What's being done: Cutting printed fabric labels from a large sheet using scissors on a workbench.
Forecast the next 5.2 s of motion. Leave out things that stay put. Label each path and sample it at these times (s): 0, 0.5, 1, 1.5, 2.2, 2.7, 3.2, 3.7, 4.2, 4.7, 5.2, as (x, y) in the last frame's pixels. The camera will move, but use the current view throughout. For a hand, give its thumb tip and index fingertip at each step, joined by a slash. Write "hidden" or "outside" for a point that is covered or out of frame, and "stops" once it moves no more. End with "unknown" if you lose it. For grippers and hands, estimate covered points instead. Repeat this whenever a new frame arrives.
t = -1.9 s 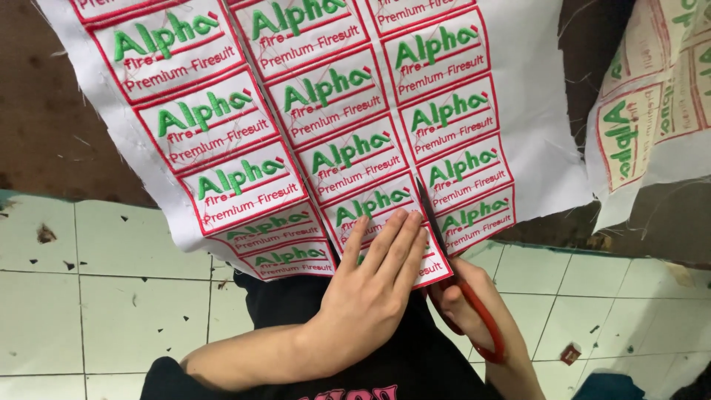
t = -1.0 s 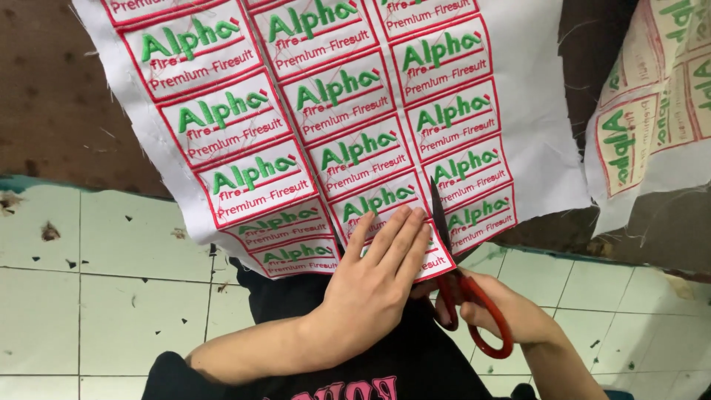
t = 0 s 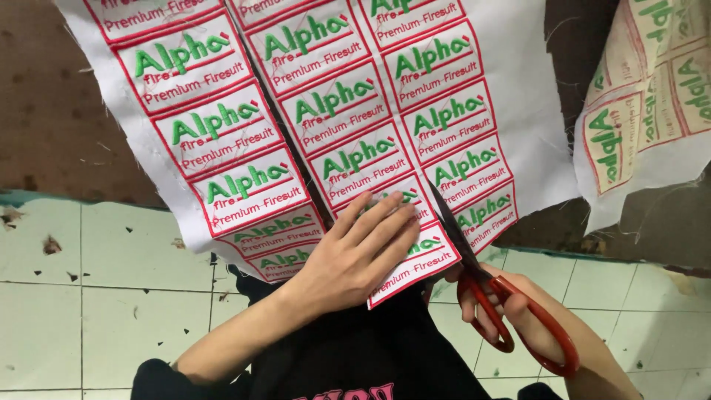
red-handled scissors: (480, 276) (465, 264) (461, 262) (476, 263) (462, 261) (456, 247) (454, 242) (462, 254) (451, 238) stops
left hand: (403, 248)/(418, 226) (400, 247)/(416, 227) (395, 249)/(418, 226) (395, 246)/(418, 225) (395, 247)/(417, 225) (395, 252)/(419, 228) (394, 298)/(415, 240) (396, 174)/(357, 78) stops
right hand: (520, 293)/(466, 318) (488, 280)/(456, 296) (480, 276)/(452, 294) (525, 277)/(454, 293) (474, 269)/(430, 279) (473, 261)/(426, 274) (467, 254)/(427, 265) (477, 260)/(434, 273) (466, 242)/(412, 258) (459, 241)/(412, 264) (456, 239)/(444, 267)

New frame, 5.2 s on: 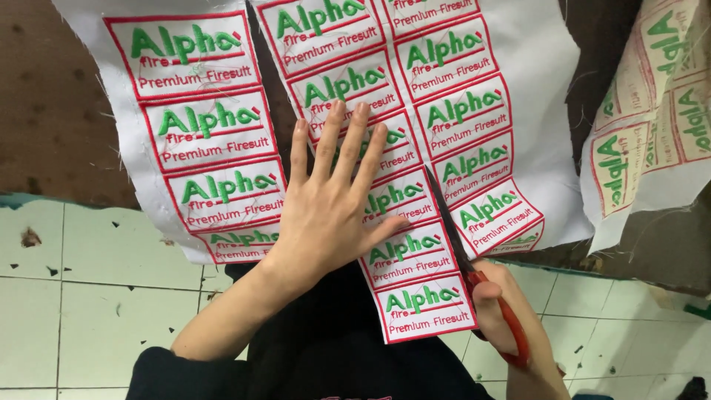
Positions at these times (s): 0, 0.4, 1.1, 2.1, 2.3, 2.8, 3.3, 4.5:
red-handled scissors: (471, 274) (469, 270) (465, 259) (467, 256) (464, 251) (461, 243) (458, 234) (461, 213)
left hand: (413, 217)/(386, 123) (412, 220)/(387, 123) (412, 217)/(386, 124) (410, 222)/(386, 126) (410, 222)/(387, 127) (411, 221)/(387, 125) (410, 220)/(387, 126) (390, 276)/(404, 173)
right hand: (483, 287)/(460, 307) (479, 287)/(448, 292) (477, 267)/(450, 292) (491, 266)/(470, 294) (476, 257)/(434, 277) (474, 253)/(437, 274) (474, 242)/(466, 275) (480, 214)/(463, 259)

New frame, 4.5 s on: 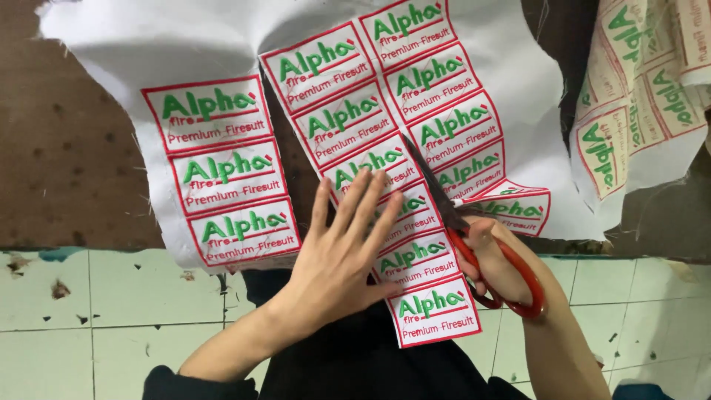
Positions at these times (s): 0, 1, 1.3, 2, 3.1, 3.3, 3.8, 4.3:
red-handled scissors: (459, 224) (526, 269) (478, 233) (461, 221) (458, 207) (455, 203) (453, 199) (448, 193)
left hand: (400, 289)/(402, 193) (413, 262)/(406, 211) (409, 271)/(412, 212) (404, 265)/(425, 222) (404, 263)/(434, 229) (401, 260)/(432, 228) (398, 258)/(433, 234) (395, 258)/(433, 240)
right hand: (474, 225)/(466, 267) (580, 264)/(488, 290) (498, 220)/(425, 242) (473, 210)/(416, 221) (473, 188)/(409, 199) (462, 188)/(408, 215) (460, 180)/(399, 200) (458, 180)/(405, 205)

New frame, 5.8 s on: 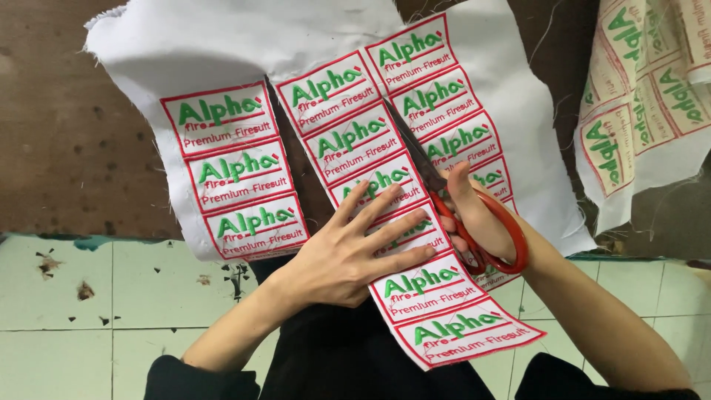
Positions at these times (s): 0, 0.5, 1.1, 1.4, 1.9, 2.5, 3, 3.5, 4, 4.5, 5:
red-handled scissors: (441, 191) (445, 194) (435, 181) (433, 173) (427, 172) (417, 154) (409, 144) (403, 133) (402, 125) (401, 120) (397, 116)
white fabric sheet of Alpha labels: (362, 164) (362, 165) (360, 161) (358, 164) (358, 150) (347, 149) (346, 147) stops
left hand: (395, 268)/(431, 248) (404, 282)/(433, 246) (396, 272)/(431, 244) (385, 271)/(433, 250) (388, 140)/(354, 65) (379, 143)/(349, 70) (379, 143)/(358, 73) (379, 144)/(359, 72) (380, 144)/(359, 72) (380, 145)/(363, 74) (380, 146)/(366, 75)
right hand: (455, 167)/(402, 201) (465, 175)/(415, 213) (451, 155)/(394, 199) (439, 146)/(387, 198) (438, 140)/(407, 206) (418, 129)/(382, 185) (418, 110)/(382, 177) (405, 102)/(372, 168) (410, 90)/(356, 150) (405, 80)/(368, 159) (398, 75)/(382, 155)

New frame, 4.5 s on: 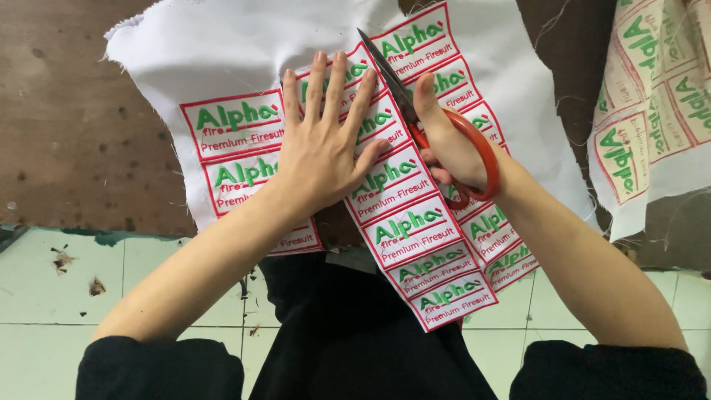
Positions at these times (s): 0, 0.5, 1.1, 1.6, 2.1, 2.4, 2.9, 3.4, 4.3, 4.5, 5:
red-handled scissors: (414, 117) (411, 113) (569, 246) (535, 287) (471, 305) (551, 297) (527, 326) (505, 313) (499, 309) (507, 312) (544, 344)
white fabric sheet of Alpha labels: (355, 140) (355, 140) (359, 152) (392, 132) (412, 99) (425, 77) (431, 82) (431, 104) (427, 110) (419, 107) (448, 95)
left hand: (391, 141)/(373, 71) (390, 142)/(376, 72) (387, 152)/(359, 79) (389, 138)/(351, 65) unknown
right hand: (420, 77)/(381, 155) (413, 72)/(395, 152) (584, 253)/(522, 220) (528, 303)/(528, 246) (473, 321)/(448, 256) (578, 319)/(508, 280) (550, 332)/(491, 328) (540, 323)/(472, 316) (537, 314)/(471, 317) (545, 319)/(479, 322) (576, 351)/(507, 345)

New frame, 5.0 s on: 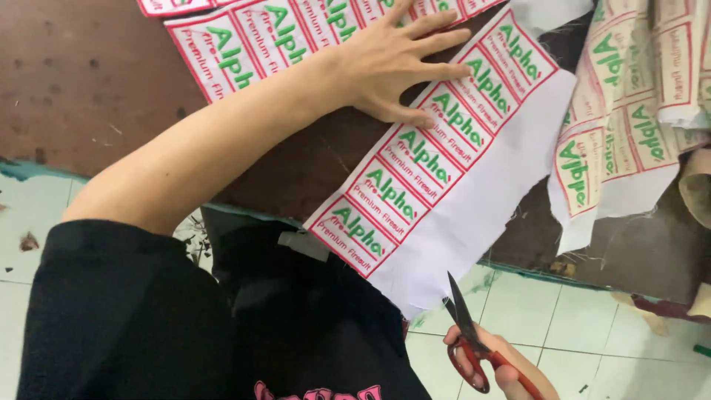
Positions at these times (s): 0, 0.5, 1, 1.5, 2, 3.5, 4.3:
red-handled scissors: (475, 344) (491, 343) (479, 319) (469, 299) (468, 297) (463, 276) (462, 292)
white fabric sheet of Alpha labels: (417, 78) (328, 42) (354, 25) (348, 27) (358, 22) (364, 25) (385, 37)
left hand: (436, 124)/(473, 65) (436, 60)/outside (446, 231)/(460, 212) (458, 229)/(461, 227) (458, 226)/(464, 224) (467, 237)/(465, 236) (444, 257)/(470, 240)
right hand: (502, 352)/(442, 344) (528, 354)/(450, 332) (508, 330)/(442, 313) (484, 308)/(433, 287) (481, 304)/(434, 298) (484, 291)/(427, 268) (483, 304)/(426, 277)

